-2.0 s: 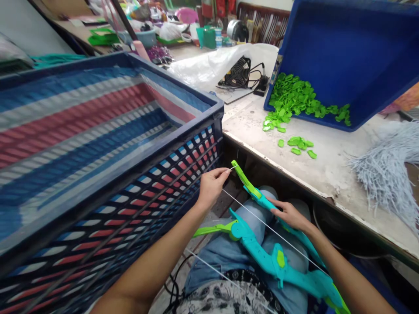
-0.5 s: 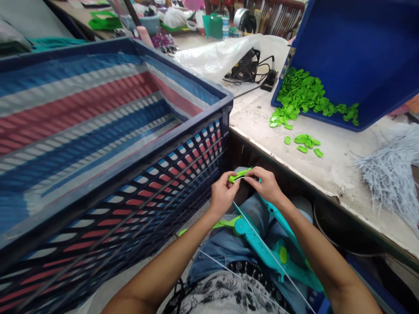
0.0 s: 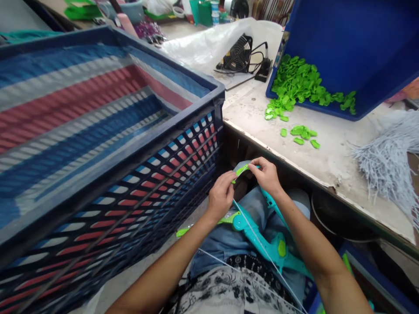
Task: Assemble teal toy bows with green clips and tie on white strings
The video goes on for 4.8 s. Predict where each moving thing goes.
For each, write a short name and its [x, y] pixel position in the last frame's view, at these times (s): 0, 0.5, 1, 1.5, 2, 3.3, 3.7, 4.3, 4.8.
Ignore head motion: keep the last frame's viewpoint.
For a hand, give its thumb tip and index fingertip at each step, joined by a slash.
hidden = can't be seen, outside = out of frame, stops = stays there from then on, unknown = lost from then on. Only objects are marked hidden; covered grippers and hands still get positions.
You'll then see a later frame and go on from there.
teal toy bow with green limbs: [284, 220] [281, 206] [282, 205] [283, 207] [281, 209] [286, 228] [289, 245] [297, 259] [296, 216]
left hand: [231, 185]/[241, 180] [237, 184]/[234, 184] [240, 185]/[237, 186] [240, 186]/[239, 187] [240, 200]/[239, 203] [263, 178]/[255, 179] [256, 204]/[249, 195] [248, 204]/[254, 186] [257, 245]/[255, 244]
right hand: [251, 164]/[250, 167] [235, 193]/[232, 196] [239, 182]/[232, 182] [239, 186]/[234, 187] [240, 195]/[237, 200] [272, 167]/[263, 173] [261, 181]/[260, 189] [259, 182]/[255, 181] [262, 183]/[263, 178]

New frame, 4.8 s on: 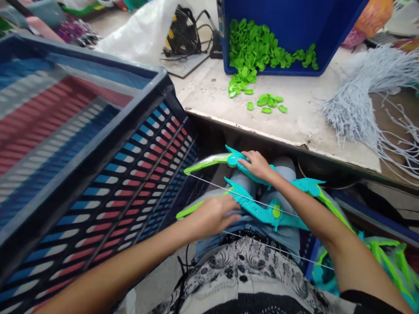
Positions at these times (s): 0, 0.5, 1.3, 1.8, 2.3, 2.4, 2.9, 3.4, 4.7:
teal toy bow with green limbs: [278, 181] [272, 175] [273, 180] [265, 185] outside outside [116, 182] [140, 186] [126, 186]
teal toy bow with green limbs: [276, 214] [274, 212] [269, 187] [266, 193] outside outside [117, 188] [143, 191] [147, 189]
left hand: [237, 215]/[238, 215] [247, 210]/[257, 203] [254, 178]/[258, 169] [251, 175]/[254, 174] outside outside [108, 197]/[106, 193] [134, 199]/[132, 197] [122, 189]/[117, 184]
right hand: [240, 161]/[242, 156] [267, 182]/[262, 170] [290, 170]/[287, 165] unknown

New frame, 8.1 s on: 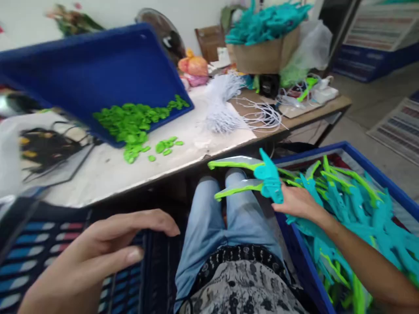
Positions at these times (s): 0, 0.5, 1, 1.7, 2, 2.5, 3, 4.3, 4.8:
teal toy bow with green limbs: [298, 208] [206, 215] [197, 204] [209, 199] [206, 198] [206, 200] [207, 199] [206, 193] [204, 193]
teal toy bow with green limbs: [304, 225] [217, 236] [222, 225] stops
small green clip: hidden [127, 157] [149, 168] [179, 182] [203, 215] [184, 202] [183, 200] hidden hidden
small green clip: [152, 158] [152, 158] [152, 158] [152, 158] [152, 158] [152, 158] [152, 158] hidden [202, 191]
right hand: [274, 204]/[278, 186] [188, 241]/[191, 226] [187, 195]/[186, 188] [204, 188]/[204, 185] [222, 218]/[223, 215] [204, 208]/[201, 204] [205, 206]/[201, 203] [153, 164]/[154, 163] [198, 193]/[197, 190]

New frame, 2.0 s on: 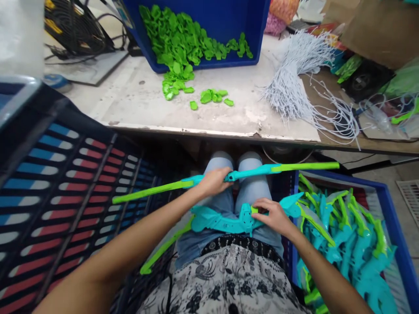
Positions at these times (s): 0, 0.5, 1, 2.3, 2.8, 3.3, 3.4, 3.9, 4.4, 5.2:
teal toy bow with green limbs: [245, 220] [245, 220] [245, 220] [245, 220] [245, 220] [245, 220] [245, 220] [245, 220] [246, 215] [245, 204]
small green clip: [254, 210] [232, 183] [231, 181] hidden hidden hidden hidden hidden hidden hidden
small green clip: [194, 105] [194, 105] [194, 105] hidden [235, 169] stops
small green clip: [228, 102] [228, 102] [228, 102] [228, 102] [228, 102] [228, 102] [228, 102] [228, 102] [243, 113] [247, 136]
left hand: [230, 182]/[232, 174] [240, 171]/[232, 178] [237, 184]/[234, 177] [236, 183]/[239, 165] [235, 162]/[238, 162] [237, 166]/[238, 164] [237, 167]/[237, 163] [235, 166]/[236, 159] [240, 243]/[242, 207] [235, 212]/[246, 204]
right hand: [252, 211]/[251, 206] [234, 189]/[232, 184] [235, 188]/[231, 183] [197, 115]/[197, 114] [235, 172]/[233, 168] [234, 174]/[232, 170] [233, 174]/[233, 165] [230, 140]/[230, 140] [243, 110]/[241, 107] [245, 139]/[244, 135]

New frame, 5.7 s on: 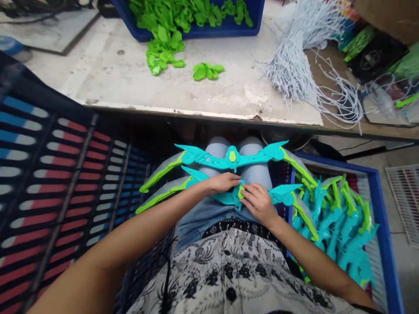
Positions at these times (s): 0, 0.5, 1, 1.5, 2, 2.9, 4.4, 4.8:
small green clip: hidden hidden hidden [219, 78] [239, 93] [240, 195] [238, 200] [239, 201]
left hand: [243, 182]/[245, 183] [246, 186]/[244, 188] [242, 190]/[242, 186] [227, 202]/[241, 188] [238, 198]/[232, 195] [241, 185]/[237, 190] [241, 195]/[237, 191] [242, 197]/[236, 191]
right hand: [241, 200]/[237, 193] [240, 199]/[236, 194] [237, 196]/[238, 179] [218, 83]/[218, 84] [241, 90]/[239, 95] [241, 200]/[238, 195] [235, 202]/[237, 177] [235, 202]/[237, 188]

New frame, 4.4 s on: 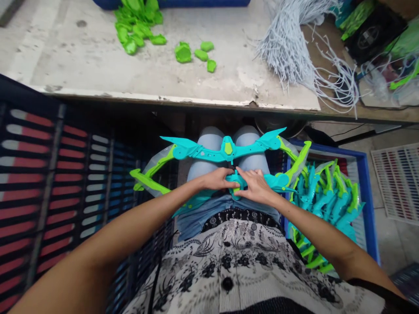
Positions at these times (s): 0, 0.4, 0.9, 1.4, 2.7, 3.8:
teal toy bow with green limbs: [236, 182] [237, 184] [234, 182] [236, 182] [263, 168] [263, 168]
small bunch of white strings: [336, 80] [336, 80] [336, 80] [336, 80] [339, 78] [341, 40]
left hand: [240, 186]/[235, 181] [241, 187]/[234, 182] [240, 191]/[236, 180] [242, 192]/[238, 184] [299, 121]/[306, 114] [333, 58]/[329, 65]
right hand: [234, 193]/[234, 168] [234, 193]/[235, 179] [234, 197]/[236, 170] [236, 198]/[236, 177] [354, 87]/[352, 88] [351, 2]/[352, 0]

